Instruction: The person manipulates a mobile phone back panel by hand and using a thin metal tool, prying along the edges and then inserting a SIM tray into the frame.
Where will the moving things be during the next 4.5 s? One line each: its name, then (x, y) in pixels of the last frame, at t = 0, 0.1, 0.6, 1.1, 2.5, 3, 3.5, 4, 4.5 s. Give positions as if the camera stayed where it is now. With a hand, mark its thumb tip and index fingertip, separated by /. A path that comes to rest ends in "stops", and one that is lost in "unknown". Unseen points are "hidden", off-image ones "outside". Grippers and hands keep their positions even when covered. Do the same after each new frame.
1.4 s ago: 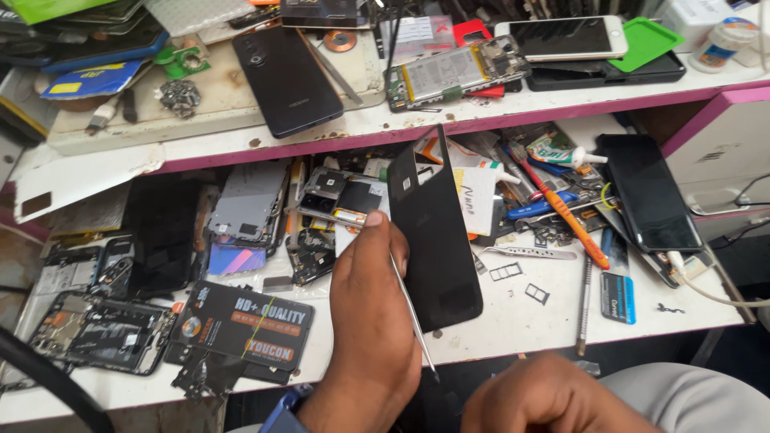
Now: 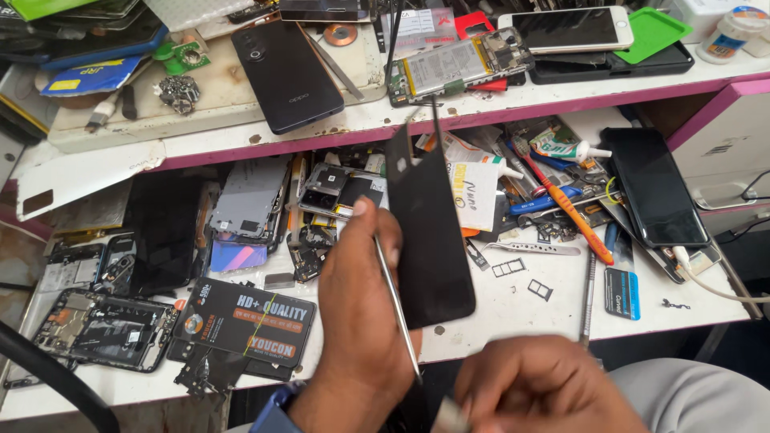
dark grey phone back panel: (430, 223) (446, 234) (483, 250) (441, 219) (423, 223) (449, 225) (456, 217) (452, 230) (433, 223)
thin metal tweezers: (396, 301) (407, 314) (437, 314) (404, 301) (431, 277) (444, 278) (445, 284) (413, 211) (379, 206)
small razor blade: (450, 417) (463, 387) (461, 377) hidden hidden hidden hidden hidden hidden
left hand: (355, 213)/(385, 260) (368, 220)/(400, 268) (402, 228)/(433, 281) (369, 213)/(395, 259) (404, 217)/(410, 277) (418, 222)/(443, 272) (423, 221)/(443, 274) (426, 224)/(438, 263) (391, 214)/(415, 270)
right hand: (489, 414)/(493, 395) (494, 397)/(497, 384) (488, 382)/(479, 365) outside (476, 351)/(490, 336) (475, 360)/(487, 346) (479, 360)/(486, 362) (465, 376)/(473, 370) (449, 375)/(479, 352)

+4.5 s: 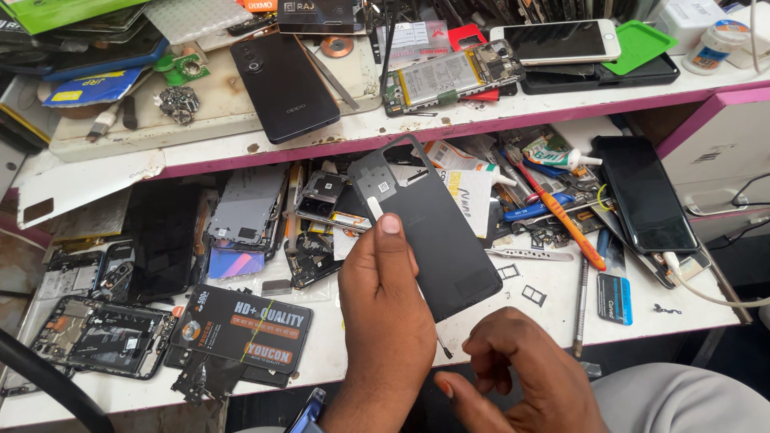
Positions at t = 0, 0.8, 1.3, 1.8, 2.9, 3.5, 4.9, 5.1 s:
dark grey phone back panel: (428, 227) (430, 237) (429, 233) (408, 217) (397, 204) (441, 218) (459, 208) (461, 207)
thin metal tweezers: (375, 210) (397, 219) (389, 216) (410, 289) (370, 256) (418, 282) (540, 307) (532, 314)
left hand: (388, 219)/(411, 273) (411, 230)/(420, 275) (403, 224)/(417, 276) (378, 213)/(400, 268) (336, 193)/(369, 252) (393, 211)/(419, 272) (415, 230)/(396, 171) (426, 233)/(437, 195)
right hand: (445, 378)/(475, 354) (453, 381)/(464, 372) (451, 377)/(470, 377) (443, 379)/(465, 354) (446, 424)/(438, 414) (455, 381)/(452, 359) (542, 302)/(519, 247) (547, 321)/(527, 247)

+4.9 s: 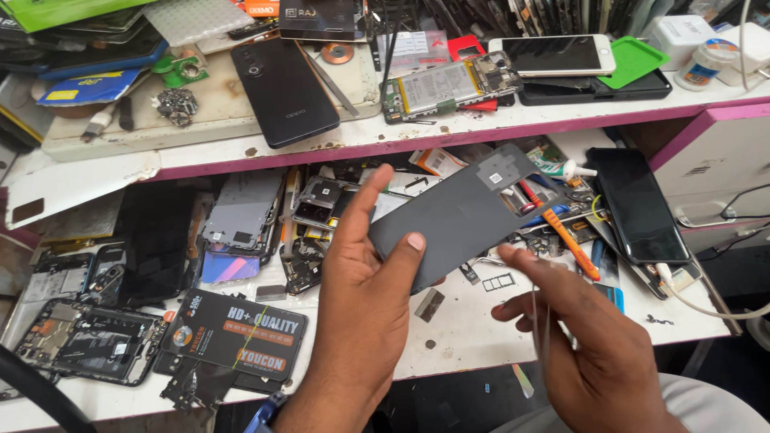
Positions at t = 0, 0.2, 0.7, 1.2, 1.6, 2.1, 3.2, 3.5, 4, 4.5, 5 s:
dark grey phone back panel: (461, 219) (463, 218) (496, 184) (508, 184) (513, 179) (512, 176) (499, 183) (503, 184) (505, 182) (515, 182) (513, 182)
thin metal tweezers: (539, 319) (532, 325) (535, 292) (524, 303) (513, 300) (511, 301) (509, 303) (509, 303) (509, 304) (510, 306) (517, 307)
left hand: (418, 240)/(399, 180) (428, 243)/(438, 204) (491, 302)/(471, 194) (495, 308)/(485, 196) (497, 304)/(493, 196) (501, 301)/(495, 196) (481, 284)/(470, 199) (484, 285)/(474, 199) (484, 287)/(477, 202) (498, 304)/(496, 202) (505, 304)/(490, 202)
right hand: (541, 313)/(519, 259) (546, 333)/(528, 259) (531, 313)/(541, 283) (516, 316)/(527, 292) (517, 315)/(525, 294) (518, 316)/(524, 301) (515, 319)/(521, 301) (515, 318)/(521, 300) (515, 320)/(522, 301) (514, 321)/(521, 305) (517, 321)/(519, 309)

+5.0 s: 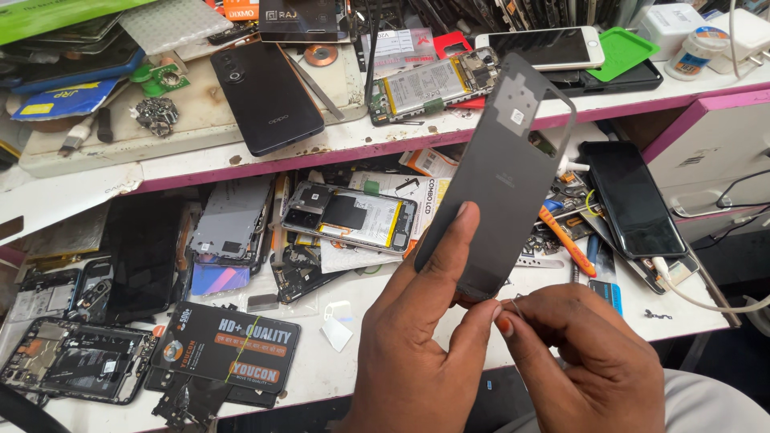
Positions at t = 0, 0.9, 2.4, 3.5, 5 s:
dark grey phone back panel: (497, 180) (485, 181) (440, 212) (423, 222) (425, 218)
thin metal tweezers: (507, 307) (533, 324) (489, 309) (536, 286) (529, 281)
left hand: (493, 307)/(473, 203) (487, 309)/(469, 200) (459, 293)/(469, 237) (494, 317)/(480, 231) (493, 320)/(486, 222)
right hand: (507, 321)/(509, 309) (503, 319)/(524, 294) (506, 328)/(504, 306) (530, 296)/(533, 281) (526, 293)/(536, 275)

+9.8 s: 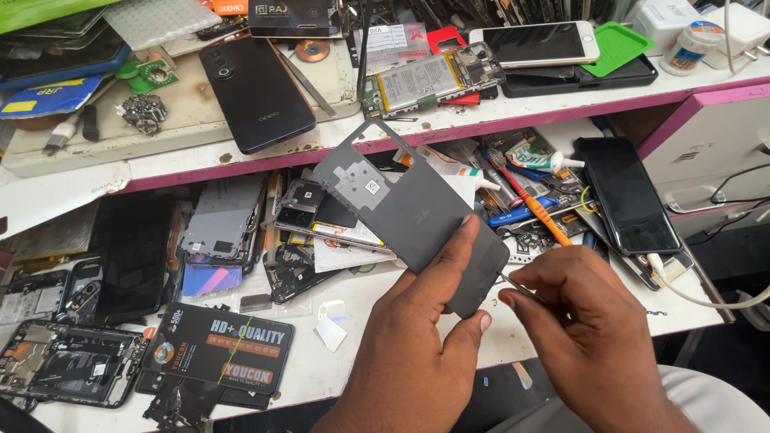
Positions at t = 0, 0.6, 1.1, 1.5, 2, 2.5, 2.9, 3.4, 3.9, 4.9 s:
thin metal tweezers: (522, 290) (517, 290) (523, 296) (502, 281) (501, 283) stops
right hand: (509, 300)/(521, 278) (509, 300)/(521, 289) (508, 301)/(516, 283) (515, 301)/(514, 287) (513, 299)/(508, 287) (508, 303)/(515, 291) (508, 309)/(510, 285) (513, 300)/(508, 291) stops

